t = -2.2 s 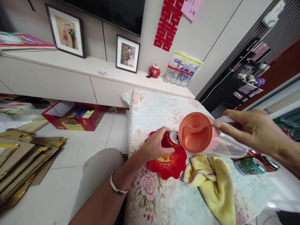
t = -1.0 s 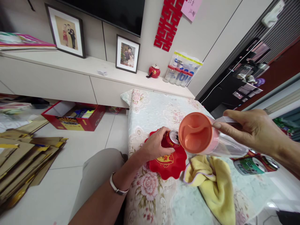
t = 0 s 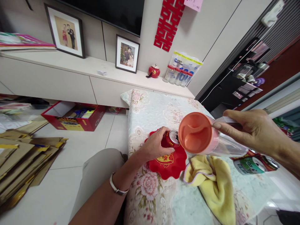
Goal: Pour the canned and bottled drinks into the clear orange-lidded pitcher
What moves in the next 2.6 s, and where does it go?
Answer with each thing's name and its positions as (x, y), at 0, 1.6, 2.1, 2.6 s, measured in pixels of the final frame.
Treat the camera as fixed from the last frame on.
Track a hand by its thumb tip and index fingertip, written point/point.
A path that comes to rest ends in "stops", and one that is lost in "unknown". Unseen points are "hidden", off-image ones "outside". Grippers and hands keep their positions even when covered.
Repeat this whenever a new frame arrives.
clear pitcher with orange lid: (210, 136) hidden hidden (216, 126)
left hand: (173, 149)/(172, 135) (172, 156)/(176, 136) stops

